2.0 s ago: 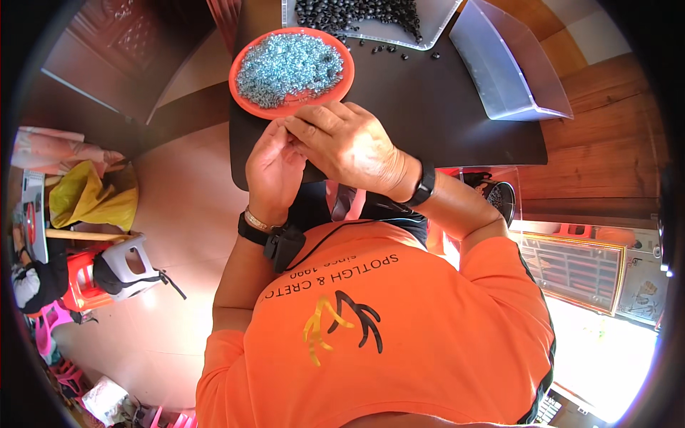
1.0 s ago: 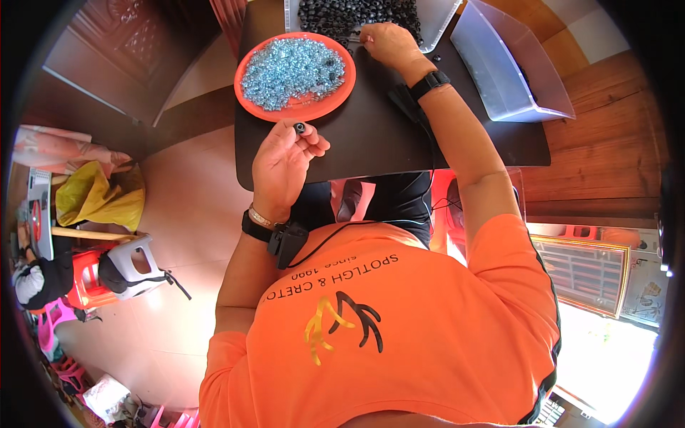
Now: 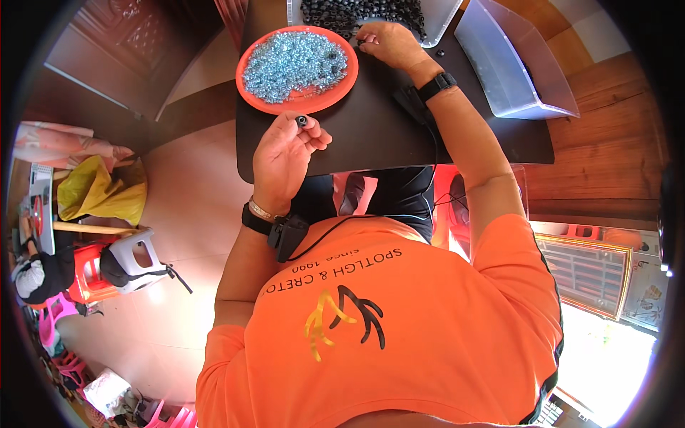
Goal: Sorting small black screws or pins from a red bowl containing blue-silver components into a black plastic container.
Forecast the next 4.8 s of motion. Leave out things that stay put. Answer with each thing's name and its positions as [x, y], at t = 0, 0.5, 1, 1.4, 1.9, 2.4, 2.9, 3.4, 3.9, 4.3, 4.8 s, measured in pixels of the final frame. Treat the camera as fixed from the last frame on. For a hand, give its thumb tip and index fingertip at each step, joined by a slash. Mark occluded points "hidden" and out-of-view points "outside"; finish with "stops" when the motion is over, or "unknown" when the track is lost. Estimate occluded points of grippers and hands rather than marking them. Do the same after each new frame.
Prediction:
small black plastic cap: hidden hidden [383, 47] [363, 51] [322, 103] [322, 101] [315, 107] [305, 115] stops
left hand: [290, 125]/[305, 125] [289, 125]/[306, 126] [290, 127]/[305, 125] [289, 126]/[305, 126] [286, 123]/[306, 127] [286, 124]/[307, 127] [289, 124]/[309, 121] [286, 121]/[308, 115] [286, 118]/[307, 114] [287, 115]/[306, 107] [283, 117]/[302, 107]
right hand: [364, 45]/[360, 38] [383, 30]/[379, 26] [385, 49]/[379, 42] [365, 59]/[358, 49] [326, 108]/[315, 97] [330, 103]/[317, 102] [320, 108]/[308, 105] [315, 111]/[300, 111] [310, 120]/[299, 110] [306, 129]/[298, 109] [306, 130]/[299, 109]

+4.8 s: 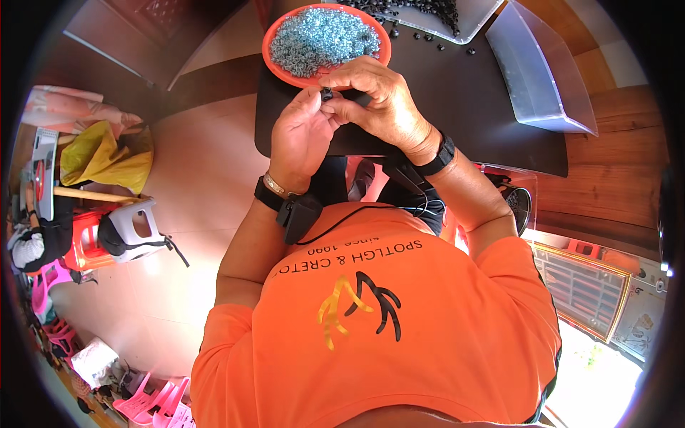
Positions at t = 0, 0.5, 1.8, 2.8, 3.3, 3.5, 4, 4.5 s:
small black plastic socket: hidden hidden hidden hidden [380, 28] [356, 62] [337, 92] [332, 91]
left hand: [309, 91]/[330, 84] [310, 91]/[330, 87] [305, 90]/[325, 95] [310, 94]/[329, 101] [313, 99]/[334, 103] [320, 94]/[347, 92] [319, 93]/[336, 91] [313, 92]/[332, 87]
right hand: [331, 107]/[327, 85] [330, 107]/[329, 85] [534, 43]/[535, 39] [420, 37]/[419, 30] [382, 40]/[379, 27] [361, 71]/[356, 59] [345, 96]/[336, 86] [343, 97]/[333, 80]

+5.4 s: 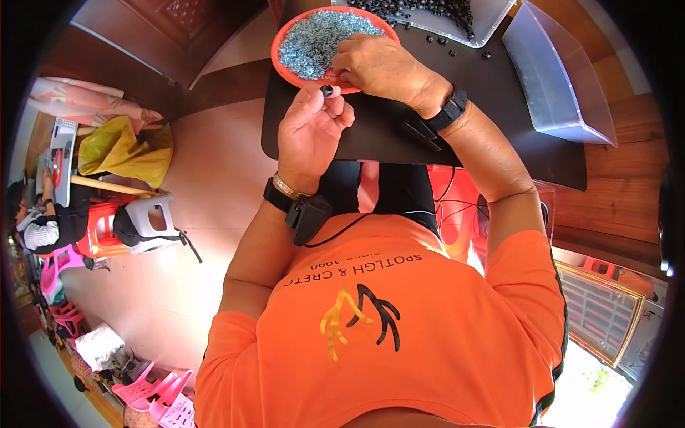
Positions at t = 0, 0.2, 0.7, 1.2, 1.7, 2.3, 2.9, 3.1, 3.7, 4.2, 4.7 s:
clear plastic bin of black parts: [427, 15] [427, 15] [427, 15] [427, 15] [427, 15] [427, 15] outside outside [429, 7] stops
small black plastic cap: hidden hidden hidden hidden hidden hidden hidden hidden hidden [371, 37] [358, 50]
left hand: [311, 93]/[326, 93] [312, 94]/[325, 90] [315, 92]/[333, 78] [309, 94]/[328, 85] [308, 94]/[325, 93] [308, 94]/[326, 92] [310, 97]/[328, 94] [313, 96]/[331, 92] [311, 95]/[328, 92] [309, 95]/[328, 93] [310, 94]/[329, 86]
right hand: [345, 74]/[339, 67] [341, 68]/[335, 63] [327, 85]/[322, 87] [343, 75]/[340, 67] [492, 45]/[494, 39] [507, 40]/[506, 34] [478, 15]/[492, 16] [490, 16]/[496, 17] [444, 50]/[437, 44] [374, 33]/[361, 31] [337, 83]/[323, 83]

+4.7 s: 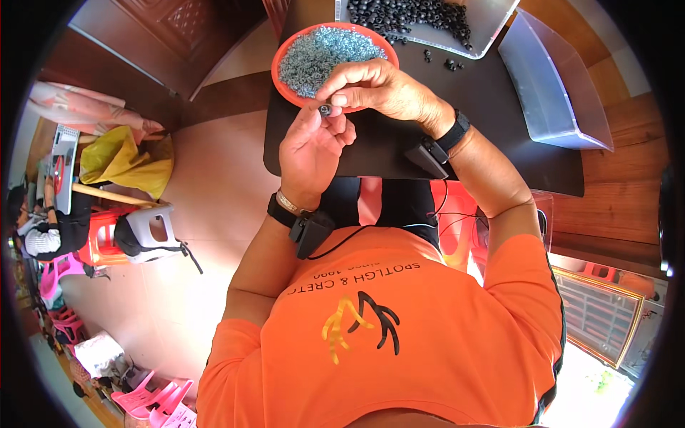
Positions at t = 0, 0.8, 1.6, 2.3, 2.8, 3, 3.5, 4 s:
small black plastic cap: [356, 66] [331, 95] [326, 106] [326, 108] [326, 105] [324, 107] [325, 105] [325, 94]
left hand: [309, 111]/[328, 103] [309, 110]/[329, 105] [308, 111]/[321, 109] [310, 110]/[328, 111] [309, 109]/[326, 109] [309, 109]/[326, 108] [309, 109]/[327, 105] [308, 96]/[331, 91]
right hand: [335, 100]/[322, 100] [337, 94]/[325, 93] [334, 121]/[325, 101] [331, 109]/[326, 106] [333, 98]/[321, 97] [331, 105]/[320, 104] [333, 121]/[318, 98] [336, 106]/[327, 83]

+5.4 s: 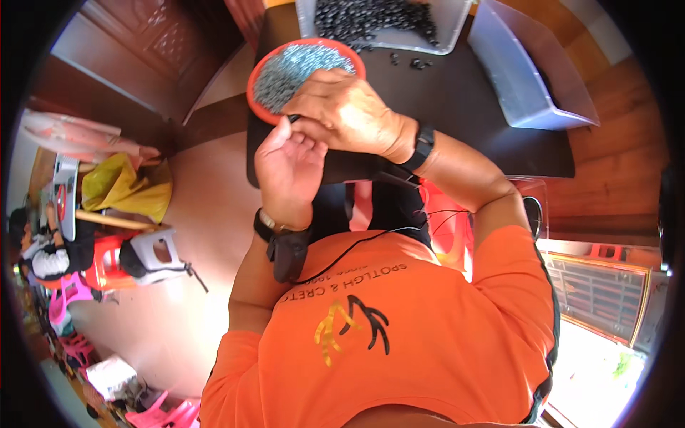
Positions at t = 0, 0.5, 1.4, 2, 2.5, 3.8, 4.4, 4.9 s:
small black plastic socket: hidden hidden [382, 46] [304, 122] [306, 124] [303, 127] stops
left hand: [281, 118]/[301, 109] [288, 124]/[305, 123] [290, 126]/[306, 128] [292, 121]/[308, 117] [292, 125]/[302, 127] [293, 131]/[304, 117] stops
right hand: [303, 124]/[295, 111] [535, 6]/outside [388, 54]/[382, 40] [315, 126]/[295, 113] [316, 132]/[300, 119] [312, 139]/[299, 125] stops

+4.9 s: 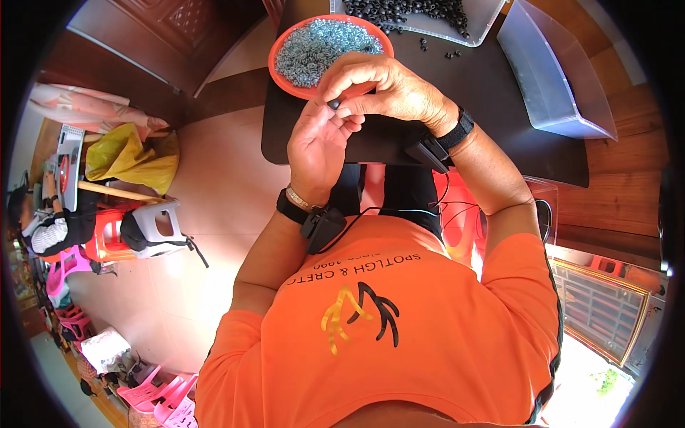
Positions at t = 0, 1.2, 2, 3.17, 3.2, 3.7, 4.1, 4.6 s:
right hand: [343, 120]/[331, 103] [340, 118]/[333, 101] [342, 119]/[330, 103] [418, 36]/[424, 33] [418, 36]/[424, 34] [392, 41]/[391, 36] [359, 63]/[363, 60] [348, 65]/[345, 60]

